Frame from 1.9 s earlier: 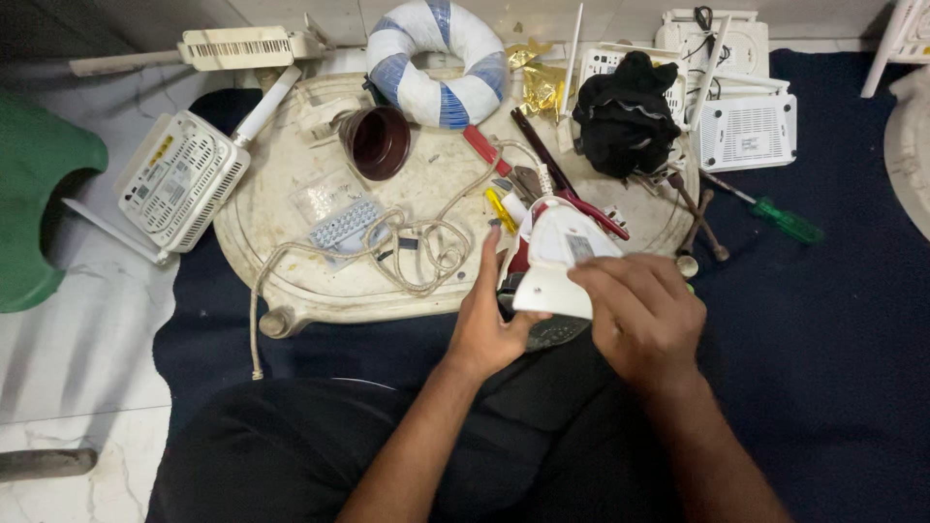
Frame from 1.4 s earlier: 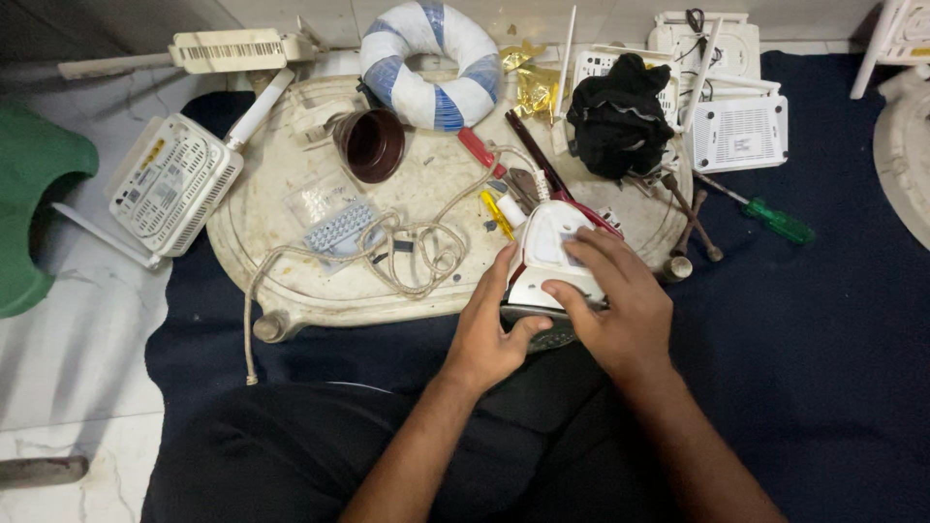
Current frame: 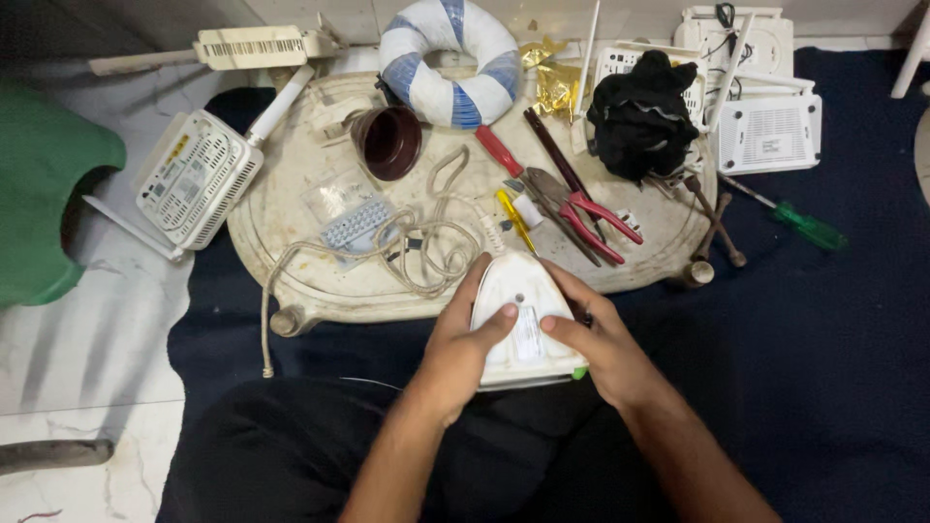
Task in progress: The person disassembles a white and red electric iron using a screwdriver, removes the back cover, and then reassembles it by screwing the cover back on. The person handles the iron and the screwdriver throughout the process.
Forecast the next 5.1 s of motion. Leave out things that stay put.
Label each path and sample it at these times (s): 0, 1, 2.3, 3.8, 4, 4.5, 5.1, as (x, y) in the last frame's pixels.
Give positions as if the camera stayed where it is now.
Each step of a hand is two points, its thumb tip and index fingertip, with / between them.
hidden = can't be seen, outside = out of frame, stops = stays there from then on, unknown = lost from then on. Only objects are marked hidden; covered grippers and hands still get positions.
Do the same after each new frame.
white and red electric iron: (520, 320) (521, 288) (511, 278) (512, 267) stops
white iron back cover: (523, 323) (524, 299) (515, 283) (510, 328) (499, 353) (498, 355) (516, 310)
lime green screwdriver: (580, 370) hidden hidden (579, 327) (572, 337) (577, 343) hidden
left hand: (515, 305)/(493, 258) (511, 266)/(486, 212) (484, 239)/(471, 203) (478, 252)/(491, 221) (472, 249)/(480, 222) (486, 262)/(486, 222) (463, 234)/(503, 213)
right hand: (545, 323)/(535, 268) (533, 278)/(534, 232) (566, 261)/(569, 240) (535, 322)/(550, 314) (508, 372)/(521, 362) (505, 375)/(504, 363) (536, 286)/(545, 264)

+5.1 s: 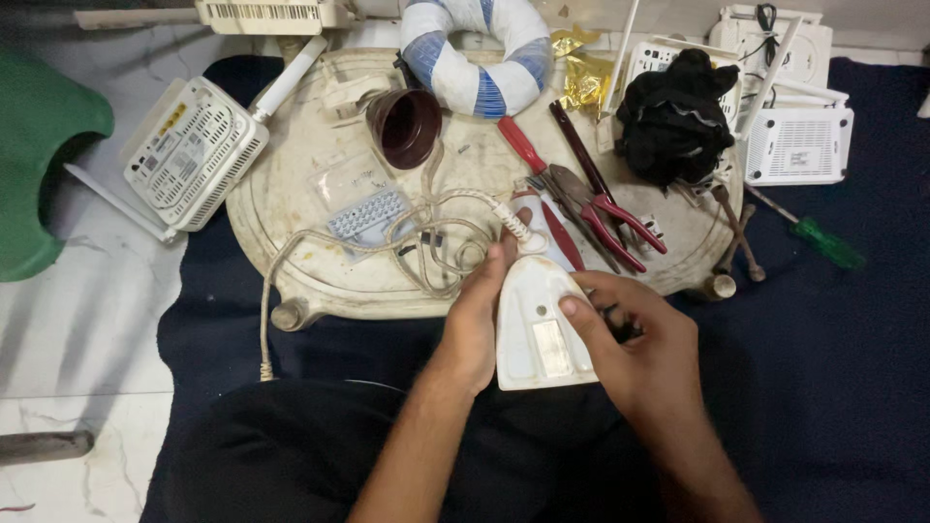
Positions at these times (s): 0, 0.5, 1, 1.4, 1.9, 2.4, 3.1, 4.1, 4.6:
white and red electric iron: (543, 276) (545, 273) (548, 280) (549, 275) (512, 257) (500, 244) (496, 244) (490, 253) (530, 249)
white iron back cover: (545, 328) (552, 326) (549, 313) (552, 304) (522, 284) (516, 272) (509, 272) (499, 274) (539, 251)
lime green screwdriver: hidden hidden hidden (654, 307) (562, 452) (520, 371) (559, 238) (502, 281) (547, 213)
left hand: (494, 245)/(531, 220) (512, 253)/(520, 227) (551, 275)/(523, 225) (538, 260)/(518, 220) (482, 234)/(464, 196) (464, 237)/(448, 205) (464, 229)/(439, 209) (465, 231)/(448, 193) (519, 184)/(515, 153)
right hand: (569, 305)/(578, 280) (583, 299)/(592, 281) (572, 279)/(590, 273) (604, 275)/(619, 267) (602, 339)/(581, 334) (546, 355)/(518, 268) (538, 276)/(580, 217) (509, 307)/(486, 251) (539, 191)/(523, 153)

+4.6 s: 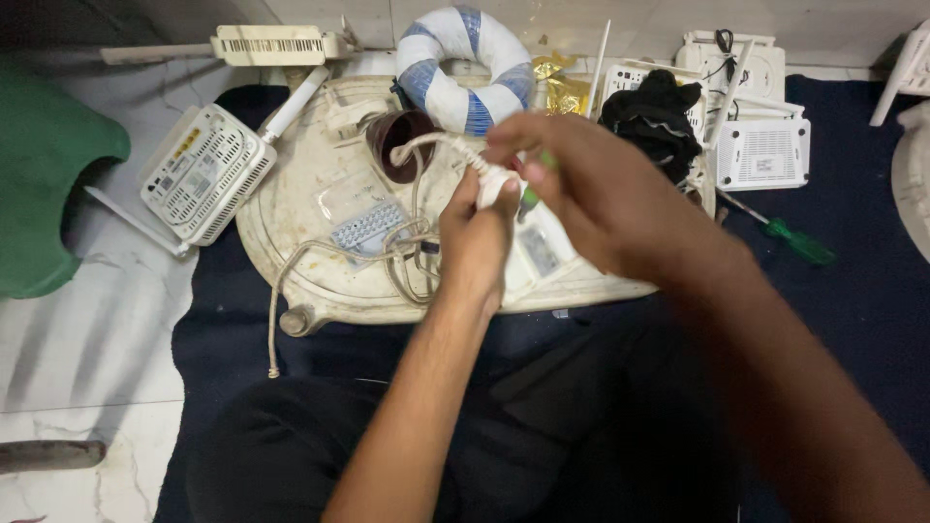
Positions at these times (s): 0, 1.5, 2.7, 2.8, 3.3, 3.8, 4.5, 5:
white and red electric iron: (526, 240) (507, 208) (524, 217) (522, 216) (516, 215) stops
white iron back cover: (535, 241) (508, 197) (529, 214) (527, 213) (521, 212) (520, 203) stops
lime green screwdriver: (533, 186) (560, 113) (569, 146) (573, 150) (569, 147) (586, 148) (569, 129) (570, 143)
left hand: (514, 181)/(510, 156) (501, 131)/(494, 116) (534, 159)/(517, 127) (535, 156)/(522, 127) (530, 150)/(499, 131) (525, 143)/(521, 116) (523, 144)/(511, 122) (516, 149)/(511, 126)
right hand: (526, 168)/(511, 137) (573, 82)/(570, 38) (573, 132)/(569, 93) (570, 135)/(574, 99) (573, 139)/(573, 87) (555, 133)/(578, 91) (559, 119)/(577, 70) (536, 156)/(561, 124)

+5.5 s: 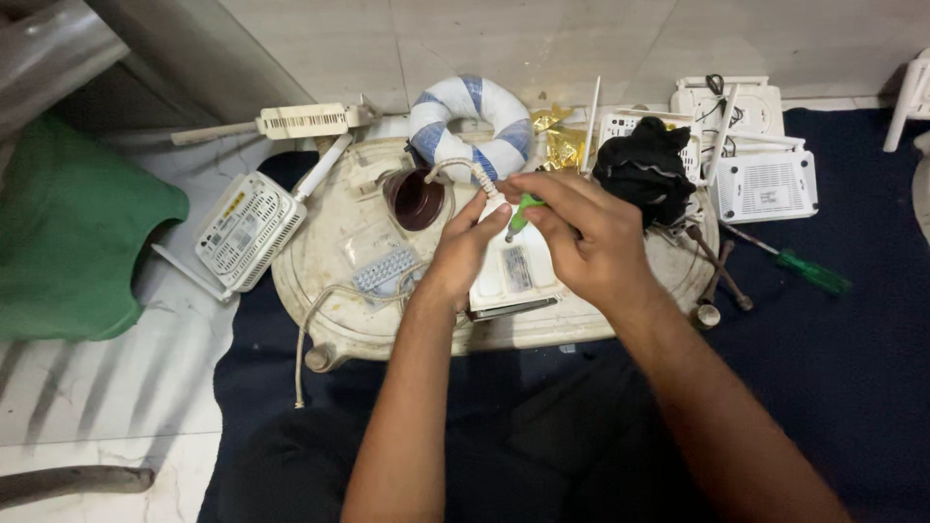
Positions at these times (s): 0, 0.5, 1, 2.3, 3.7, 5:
right hand: (527, 205)/(518, 172) (514, 208)/(513, 152) (497, 204)/(497, 177) (508, 194)/(514, 149) (508, 204)/(509, 164) (502, 207)/(501, 170)

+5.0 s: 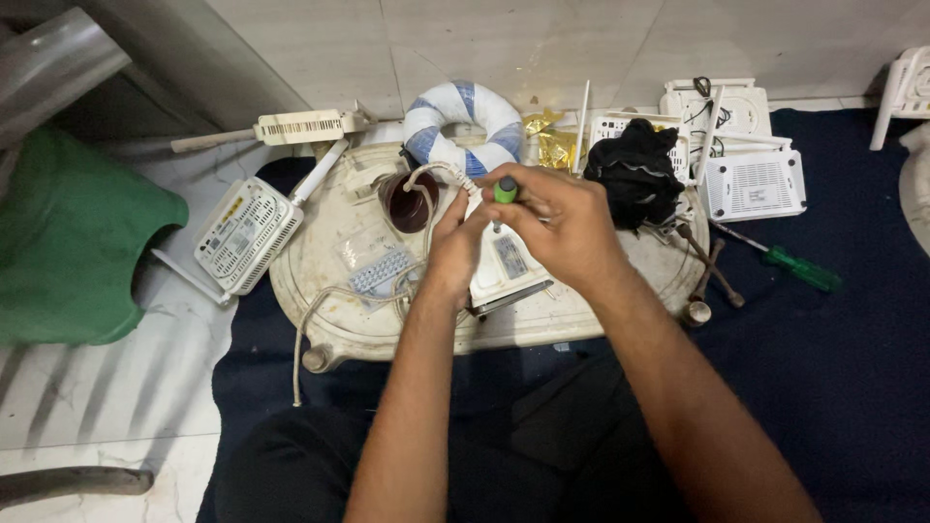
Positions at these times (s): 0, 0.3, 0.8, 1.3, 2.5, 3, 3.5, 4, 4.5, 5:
white and red electric iron: (503, 259) (500, 255) (503, 246) (497, 251) (506, 250) (486, 244) (476, 267) (494, 320) (505, 312) (501, 311)
white iron back cover: (506, 251) (501, 248) (501, 232) (497, 242) (509, 244) (488, 235) (476, 259) (491, 297) (499, 266) (489, 252)
lime green screwdriver: (504, 195) (510, 183) (518, 179) (493, 187) (510, 193) (495, 198) (522, 263) (543, 312) (570, 284) (600, 254)
left hand: (491, 207)/(468, 191) (485, 196)/(462, 188) (481, 197)/(463, 182) (464, 199)/(454, 186) (478, 201)/(466, 184) (451, 194)/(444, 179) (448, 199)/(463, 182) (475, 248)/(497, 264) (508, 304)/(461, 239) (494, 280)/(441, 239)
right hand: (490, 205)/(488, 170) (497, 188)/(506, 162) (504, 178)/(513, 158) (478, 201)/(472, 180) (519, 183)/(506, 153) (503, 182)/(500, 172) (574, 223)/(556, 210) (519, 310)/(519, 261) (534, 248)/(531, 232) (587, 238)/(597, 212)

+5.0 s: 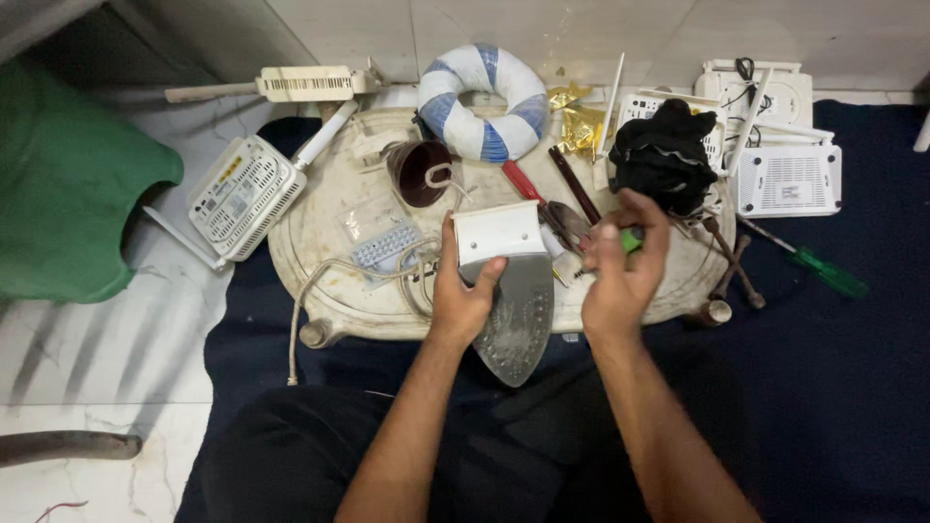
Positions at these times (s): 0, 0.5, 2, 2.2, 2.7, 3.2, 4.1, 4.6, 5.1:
lime green screwdriver: (622, 243) (553, 241) (518, 242) (526, 247) (515, 250) (515, 253) (501, 247) (520, 246) (517, 245)
right hand: (611, 224)/(623, 196) (568, 229)/(575, 216) (525, 245)/(532, 230) (526, 258)/(534, 238) (512, 260)/(523, 244) (523, 269)/(526, 247) (511, 268)/(512, 252) (518, 244)/(530, 264) (513, 249)/(535, 260)

